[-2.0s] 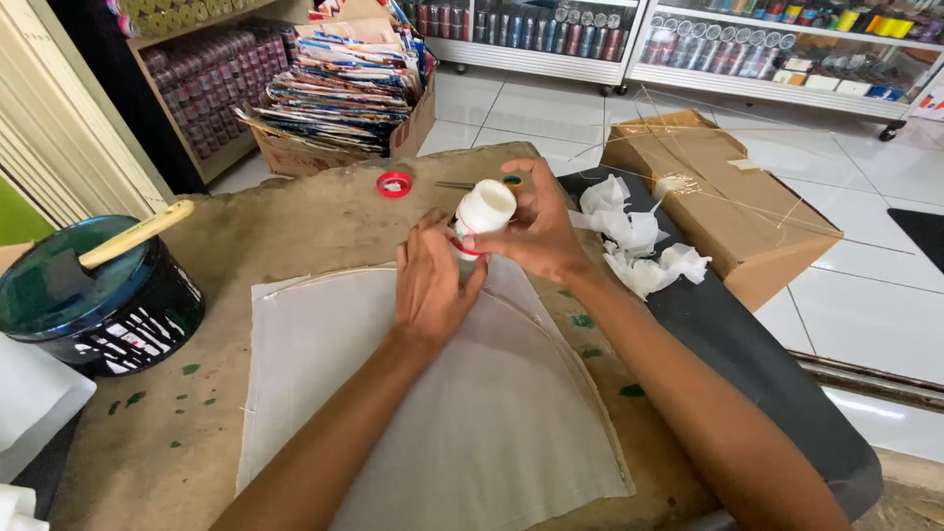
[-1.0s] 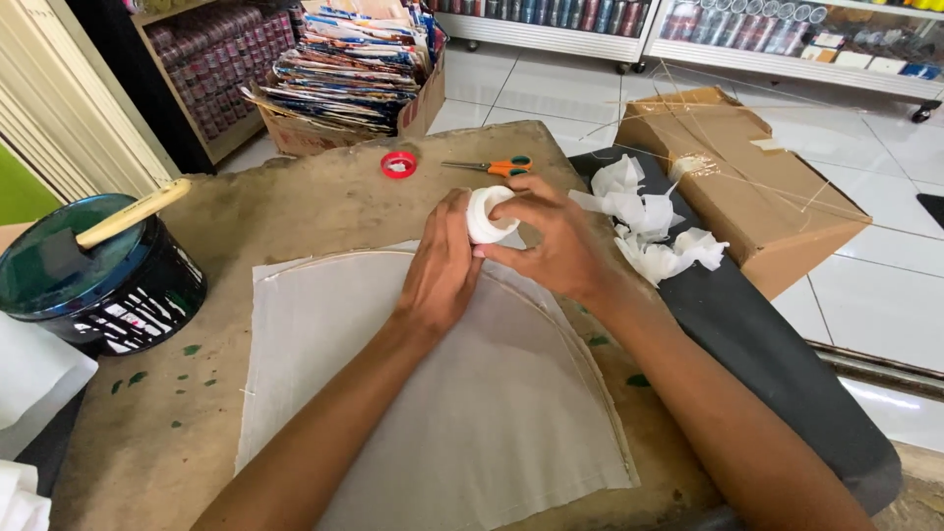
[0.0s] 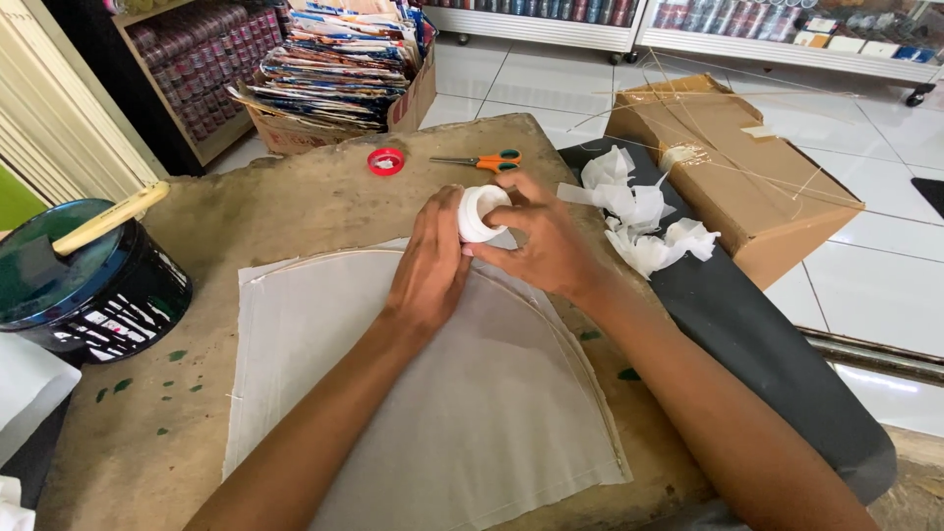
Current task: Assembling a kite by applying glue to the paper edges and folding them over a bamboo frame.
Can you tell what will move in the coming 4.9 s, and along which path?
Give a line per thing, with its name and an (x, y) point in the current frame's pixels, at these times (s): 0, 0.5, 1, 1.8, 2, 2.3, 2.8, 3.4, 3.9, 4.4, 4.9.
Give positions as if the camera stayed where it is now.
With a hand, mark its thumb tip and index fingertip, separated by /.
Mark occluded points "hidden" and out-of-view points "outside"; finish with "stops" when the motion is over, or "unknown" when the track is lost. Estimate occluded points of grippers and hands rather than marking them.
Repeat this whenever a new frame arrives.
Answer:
white glue jar with red label: (481, 214) (482, 214) (483, 212) (452, 177) stops
white paper kite with bamboo frame: (425, 383) (425, 383) (425, 383) (425, 383) (425, 383) (425, 383) (425, 383) (425, 383) (421, 389) (432, 391) (467, 383)
left hand: (472, 247)/(463, 190) (471, 248)/(463, 191) (472, 246)/(459, 189) (471, 258)/(485, 245) (473, 261)/(489, 237) (477, 262)/(493, 238) (480, 259)/(491, 234) (477, 253)/(485, 234) (492, 282)/(483, 275) (495, 277)/(489, 276) (523, 264)/(519, 264)
right hand: (467, 246)/(487, 230) (472, 247)/(488, 227) (467, 244)/(490, 194) (438, 191)/(469, 125) (493, 177)/(495, 161) (531, 226)/(506, 211) (535, 228)/(506, 213) (531, 239)/(515, 210) (516, 262)/(513, 224) (519, 262)/(521, 222) (558, 247)/(557, 213)

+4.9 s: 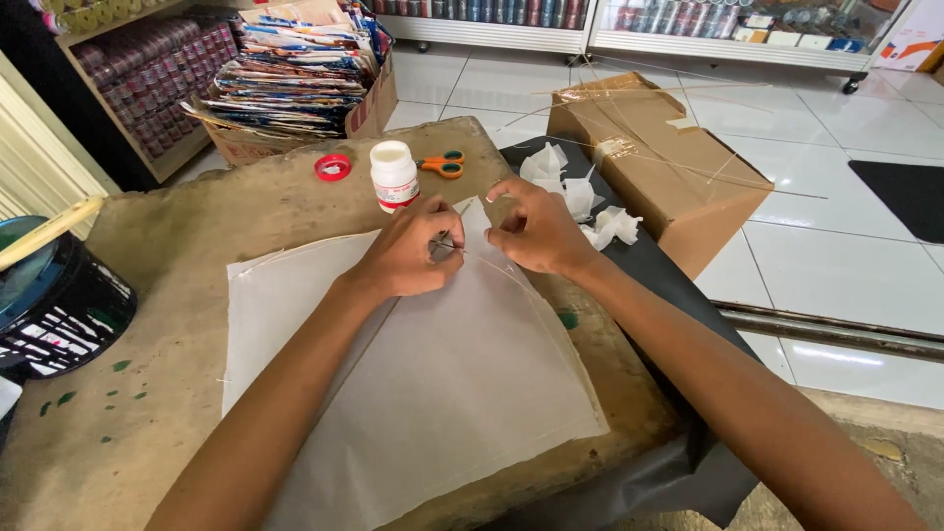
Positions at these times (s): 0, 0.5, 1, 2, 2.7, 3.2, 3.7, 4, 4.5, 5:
white paper kite with bamboo frame: (407, 369) (433, 361) stops
left hand: (458, 255)/(453, 254) (485, 253)/(479, 253) (489, 257)/(492, 238) (486, 255)/(488, 221) stops
right hand: (491, 237)/(489, 205) (529, 221)/(517, 192) (526, 221)/(513, 200) (515, 211)/(493, 198) (512, 214)/(492, 202) (515, 218)/(495, 212) (519, 217)/(498, 208) (514, 218)/(497, 213) (538, 249)/(510, 236) (537, 239)/(517, 241)

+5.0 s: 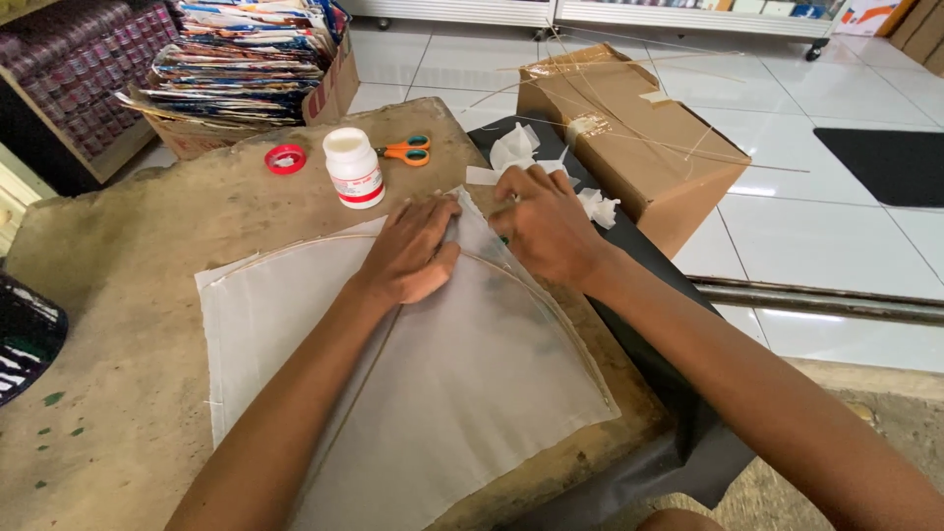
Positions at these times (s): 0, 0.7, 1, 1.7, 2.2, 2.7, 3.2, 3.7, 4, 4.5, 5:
left hand: (452, 244)/(462, 215) (447, 243)/(458, 214) (446, 244)/(458, 214) (445, 242)/(457, 218) (448, 243)/(460, 216) (449, 240)/(458, 212) (445, 241)/(459, 214) (447, 245)/(453, 212) (442, 249)/(452, 219) (429, 248)/(426, 247) (414, 241)/(401, 259)
right hand: (513, 227)/(491, 230) (484, 206)/(473, 205) (482, 198)/(465, 199) (481, 212)/(466, 204) (496, 220)/(489, 231) (515, 216)/(480, 218) (505, 229)/(498, 244) (380, 162)/(363, 130) (339, 177)/(335, 156) (349, 182)/(350, 152) (349, 188)/(350, 161)

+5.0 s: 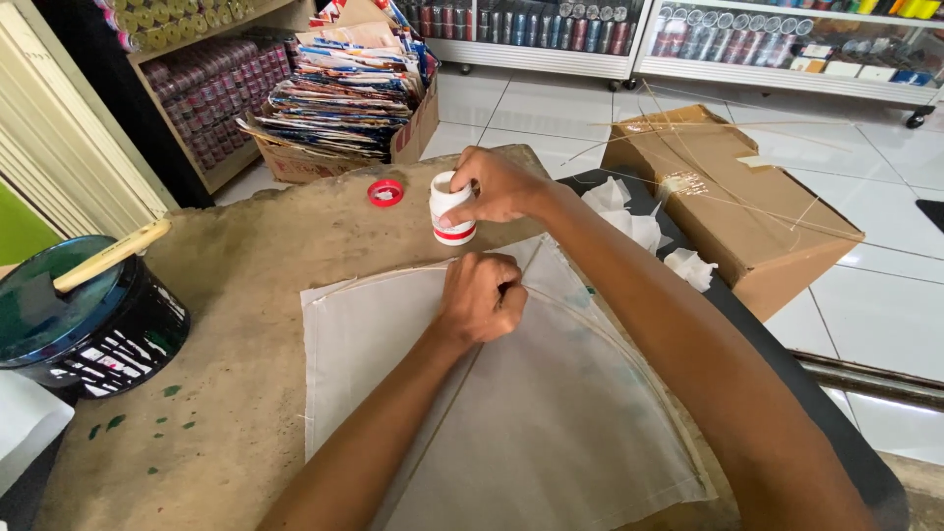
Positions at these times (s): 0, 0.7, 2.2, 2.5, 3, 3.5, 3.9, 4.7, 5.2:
left hand: (509, 288)/(495, 304) (532, 297)/(529, 284) (539, 298)/(560, 282) (539, 298)/(560, 282) (540, 297)/(560, 281) (541, 297)/(561, 282) (540, 295)/(562, 282) (535, 293)/(548, 286) (477, 278)/(473, 260)
right hand: (449, 229)/(451, 204) (585, 264)/(581, 239) (609, 292)/(583, 287) (622, 299)/(600, 309) (629, 304)/(604, 327) (624, 302)/(586, 288) (646, 316)/(609, 332) (614, 265)/(590, 259) (457, 216)/(452, 189)

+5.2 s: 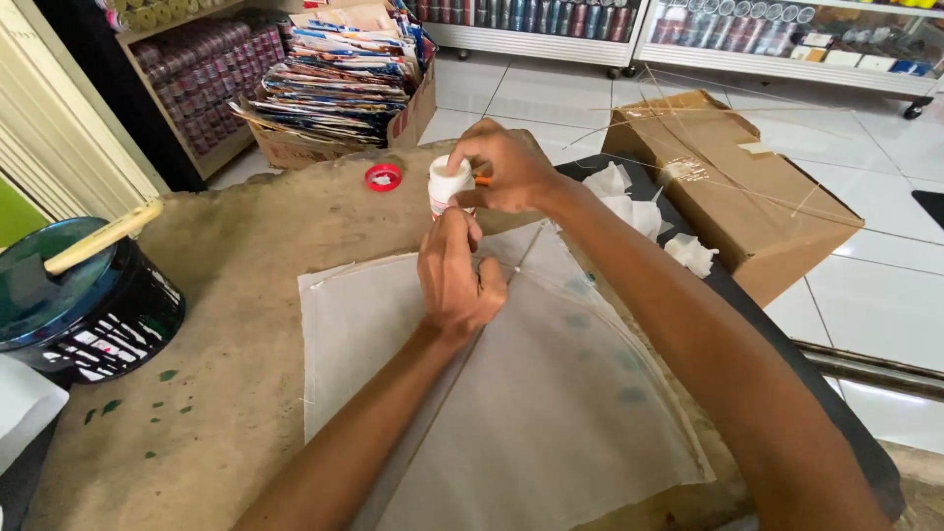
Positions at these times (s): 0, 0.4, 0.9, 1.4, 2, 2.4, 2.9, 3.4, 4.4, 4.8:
left hand: (478, 263)/(474, 244) (483, 268)/(482, 252) (493, 270)/(490, 259) (527, 278)/(517, 270) (528, 281)/(532, 269) (527, 281)/(534, 267) (530, 279)/(536, 266) (539, 279)/(554, 285) stops
right hand: (457, 200)/(452, 173) (449, 210)/(448, 184) (452, 211)/(445, 186) (534, 217)/(529, 173) (657, 305)/(616, 301) (658, 312)/(614, 311) (658, 312)/(618, 310) (652, 321)/(621, 330) (657, 329)/(623, 331) (668, 324)/(628, 333)

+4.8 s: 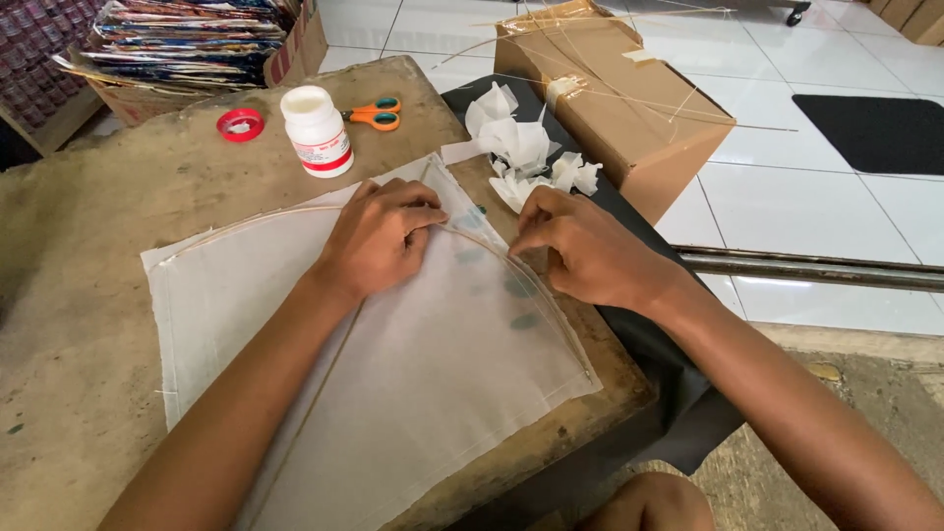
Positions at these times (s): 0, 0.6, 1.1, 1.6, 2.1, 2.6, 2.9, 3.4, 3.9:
left hand: (416, 220)/(444, 227) (398, 202)/(390, 200) (389, 219)/(359, 189) (388, 222)/(371, 213) (408, 222)/(395, 213) (454, 243)/(445, 237) (454, 245)/(450, 240) (453, 238)/(430, 255) (484, 286)/(454, 257)
right hand: (551, 247)/(513, 262) (500, 201)/(480, 198) (314, 140)/(301, 102) (311, 158)/(308, 131) (333, 144)/(316, 95) (545, 251)/(527, 237) (576, 278)/(538, 273) (570, 283)/(537, 274) (569, 287)/(538, 268)

